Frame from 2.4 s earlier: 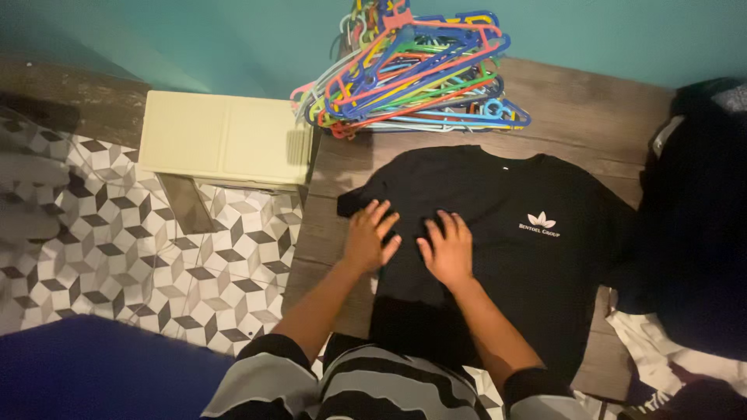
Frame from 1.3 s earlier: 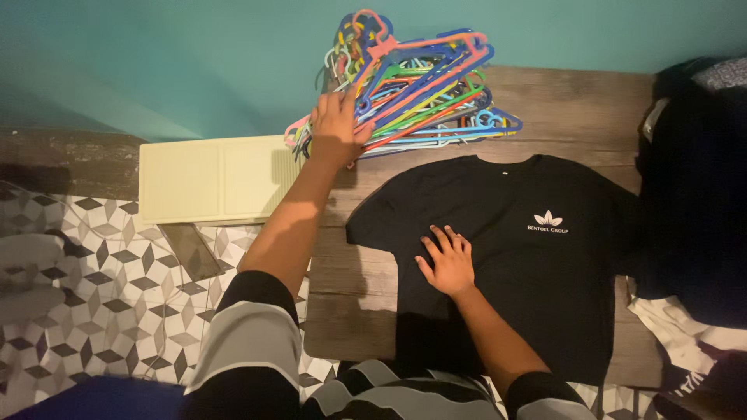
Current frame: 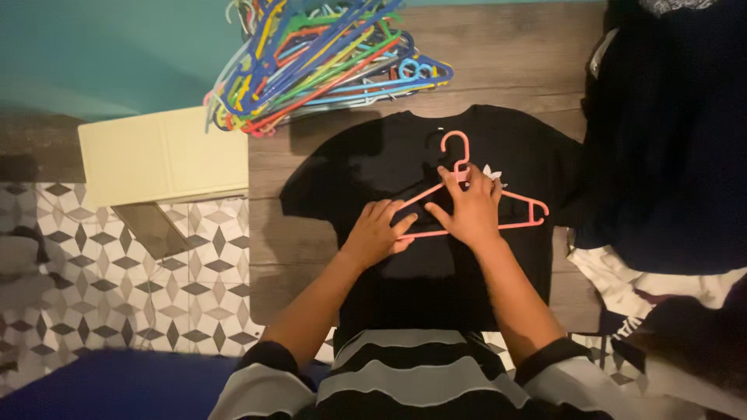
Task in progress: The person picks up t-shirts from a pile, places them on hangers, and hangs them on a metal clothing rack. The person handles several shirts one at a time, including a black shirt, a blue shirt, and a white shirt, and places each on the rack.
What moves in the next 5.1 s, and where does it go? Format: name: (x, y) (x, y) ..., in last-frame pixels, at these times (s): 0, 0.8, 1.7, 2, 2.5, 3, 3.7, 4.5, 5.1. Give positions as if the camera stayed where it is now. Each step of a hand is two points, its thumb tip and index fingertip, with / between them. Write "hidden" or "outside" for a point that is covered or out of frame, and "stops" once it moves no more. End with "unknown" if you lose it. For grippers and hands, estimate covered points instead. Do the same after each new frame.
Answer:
black t-shirt with white logo: (444, 239) (447, 234) (434, 231) (433, 231) (440, 243) (438, 265) (435, 280) (451, 316) (479, 336)
pink plastic hanger: (465, 204) (501, 147) (441, 140) (434, 141) (423, 153) (429, 185) (401, 182) (416, 200) (447, 205)
left hand: (406, 244)/(414, 217) (397, 148)/(399, 137) (396, 137)/(392, 127) (407, 140)/(403, 137) (407, 155)/(400, 145) (419, 183)/(417, 176) (387, 196)/(389, 186) (410, 222)/(407, 215) (446, 229)/(440, 225)
right hand: (427, 206)/(440, 167) (499, 126)/(491, 112) (433, 131)/(416, 116) (425, 134)/(414, 120) (457, 150)/(462, 149) (441, 185)/(432, 179) (491, 178)/(486, 191) (508, 220)/(509, 206) (540, 236)/(541, 221)

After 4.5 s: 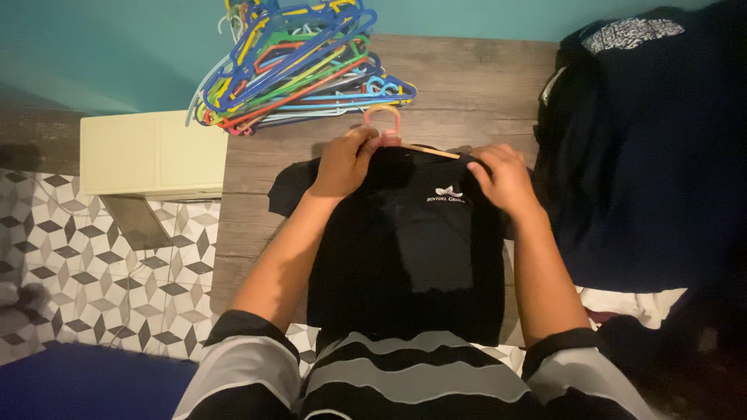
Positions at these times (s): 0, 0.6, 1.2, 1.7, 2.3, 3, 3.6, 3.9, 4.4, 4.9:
black t-shirt with white logo: (409, 239) (425, 240) (436, 264) (423, 296) (385, 351) (411, 327) (429, 294) (410, 282) (412, 330) (393, 309)
pink plastic hanger: (391, 144) (417, 139) (453, 173) (450, 203) (393, 285) (453, 267) (548, 242) (534, 236) (458, 260) (413, 219)
left hand: (378, 137)/(377, 136) (404, 133)/(401, 134) (421, 171)/(417, 158) (346, 212)/(327, 209) (276, 297)/(264, 288) (314, 292)/(311, 265) (254, 223)/(255, 208) (226, 213)/(227, 199) (326, 297)/(315, 277) (299, 267)/(268, 262)
right hand: (470, 167)/(471, 154) (489, 162)/(490, 148) (501, 189)/(502, 181) (532, 244)/(536, 230) (519, 343)/(528, 327) (551, 329)/(547, 322) (621, 321)/(616, 313) (606, 307)/(601, 299) (556, 308)/(553, 296) (561, 300)/(572, 285)

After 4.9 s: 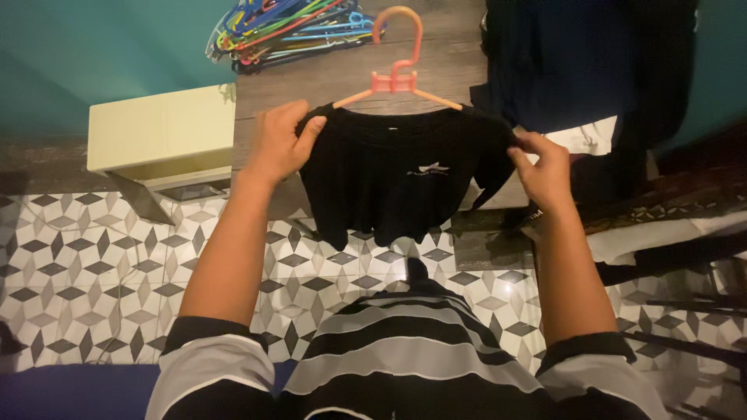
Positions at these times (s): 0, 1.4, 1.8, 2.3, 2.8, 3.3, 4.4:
black t-shirt with white logo: (394, 173) (453, 201) (520, 235) (649, 290) (694, 308) (710, 257) outside
pink plastic hanger: (393, 85) (480, 144) (559, 181) (706, 239) outside outside outside
left hand: (325, 118)/(303, 124) (395, 150)/(388, 142) (463, 172)/(456, 163) (608, 229)/(604, 217) (687, 245)/(674, 239) (688, 213)/(675, 209) outside
right hand: (511, 150)/(513, 137) (545, 194)/(550, 188) (620, 240)/(629, 232) outside outside outside outside

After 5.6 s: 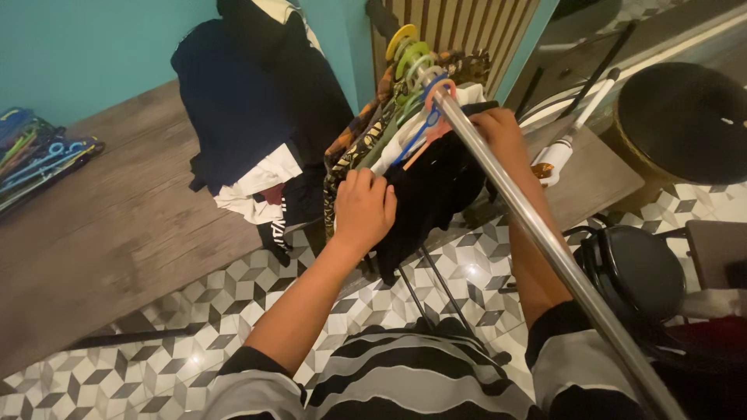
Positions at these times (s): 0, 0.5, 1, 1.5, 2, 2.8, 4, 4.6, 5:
black t-shirt with white logo: (434, 192) (437, 192) (438, 186) (434, 189) (464, 201) (459, 194) (448, 199) (439, 212) (433, 219)
pink plastic hanger: (437, 131) (439, 133) (440, 133) (446, 139) (469, 149) (467, 141) stops
left hand: (392, 189)/(384, 188) (396, 195)/(387, 191) (394, 196)/(385, 189) (402, 206)/(395, 197) (430, 218)/(424, 212) (432, 208)/(425, 203) (424, 198)/(419, 188) (423, 202)/(419, 190) (415, 209)/(411, 194)
right hand: (477, 132)/(475, 118) (476, 130)/(472, 115) (489, 138)/(501, 119) (442, 179)/(444, 169) (497, 204)/(498, 208) (498, 165)/(511, 154) (475, 147)/(486, 130) (460, 152)/(483, 126) (450, 151)/(479, 124)

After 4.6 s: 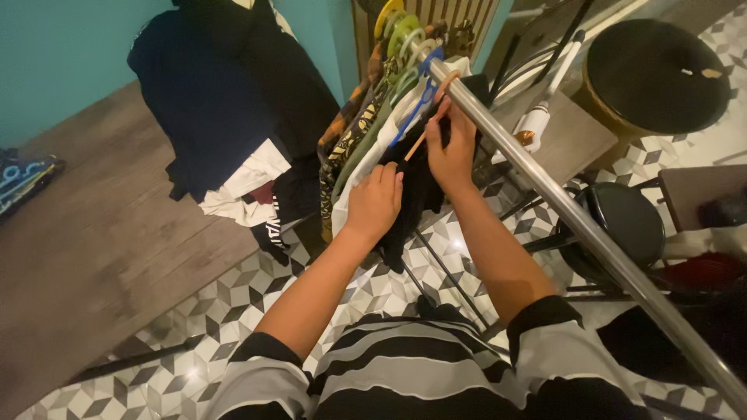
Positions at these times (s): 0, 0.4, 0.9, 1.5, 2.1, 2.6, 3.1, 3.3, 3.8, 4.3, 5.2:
black t-shirt with white logo: (418, 187) (412, 194) (415, 178) (433, 170) (460, 191) (460, 191) (460, 191) (460, 191) (460, 191) (460, 191) hidden
navy t-shirt with white print: (198, 103) (198, 103) (198, 103) (198, 103) (198, 103) (198, 103) (198, 103) (198, 103) (198, 103) (198, 103) (267, 115)
left hand: (401, 176)/(395, 166) (394, 185)/(388, 171) (371, 217)/(365, 206) (378, 240)/(369, 236) (376, 253)/(372, 250) (301, 299)/(302, 292) (210, 343)/(217, 331) (211, 344)/(222, 337) (226, 309)/(229, 300) (286, 206)/(281, 177) (300, 186)/(298, 179)
right hand: (430, 122)/(449, 94) (420, 122)/(446, 92) (403, 190)/(419, 168) (423, 248)/(423, 239) (415, 255)/(414, 249) (289, 320)/(273, 302) (272, 320)/(268, 323) (278, 307)/(269, 301) (263, 265)/(261, 251) (301, 168)/(306, 134) (318, 116)/(326, 101)

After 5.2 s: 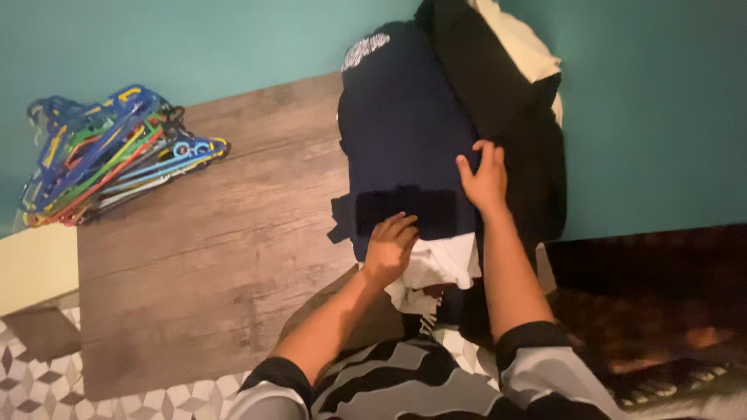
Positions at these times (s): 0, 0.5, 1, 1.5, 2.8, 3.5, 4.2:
navy t-shirt with white print: (406, 140) (405, 141) (381, 184) (302, 264) (235, 315) (225, 343) (213, 359)
left hand: (414, 241)/(414, 233) (388, 223)/(396, 217) (396, 339)/(401, 340) (280, 283)/(298, 272) (261, 312)/(238, 297) (231, 358)/(225, 342) (232, 339)/(229, 322)
right hand: (458, 159)/(476, 147) (464, 180)/(470, 177) (421, 200)/(403, 190) (304, 351)/(299, 329) (357, 311)/(351, 294) (253, 387)/(256, 346) (250, 378)/(250, 364)

